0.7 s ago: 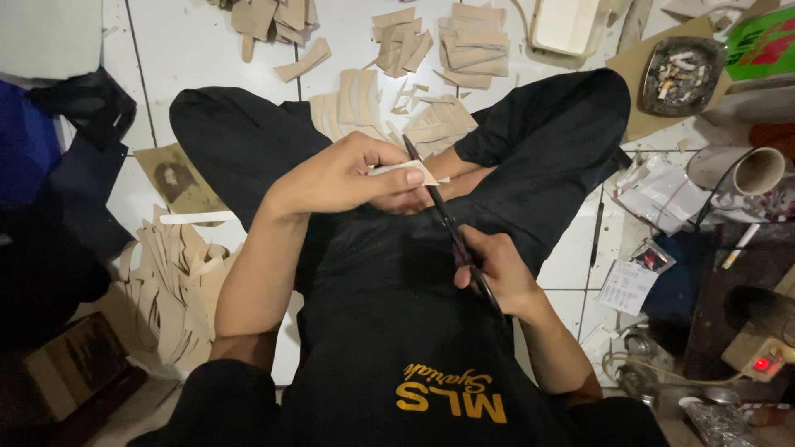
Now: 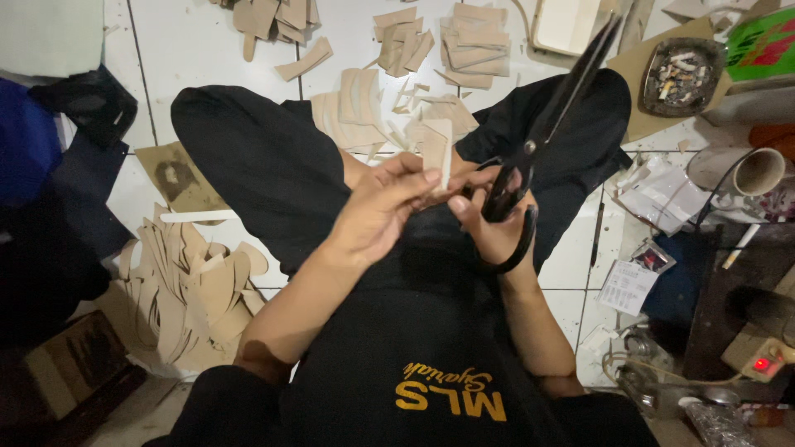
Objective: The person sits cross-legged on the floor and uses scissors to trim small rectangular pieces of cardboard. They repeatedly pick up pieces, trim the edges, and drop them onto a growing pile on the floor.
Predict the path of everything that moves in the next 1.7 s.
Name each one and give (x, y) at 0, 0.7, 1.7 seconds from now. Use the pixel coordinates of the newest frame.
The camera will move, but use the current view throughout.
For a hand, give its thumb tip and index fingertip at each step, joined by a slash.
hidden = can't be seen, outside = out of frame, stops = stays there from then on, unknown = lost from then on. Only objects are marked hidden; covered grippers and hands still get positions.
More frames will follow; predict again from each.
large black scissors: (529, 151) (455, 209) (453, 223)
small beige cardboard piece: (436, 149) (403, 128) (424, 146)
left hand: (441, 175)/(433, 171) (410, 154)/(390, 108) (426, 172)/(413, 122)
right hand: (449, 197)/(474, 180) (468, 263)/(423, 229) (482, 290)/(431, 262)

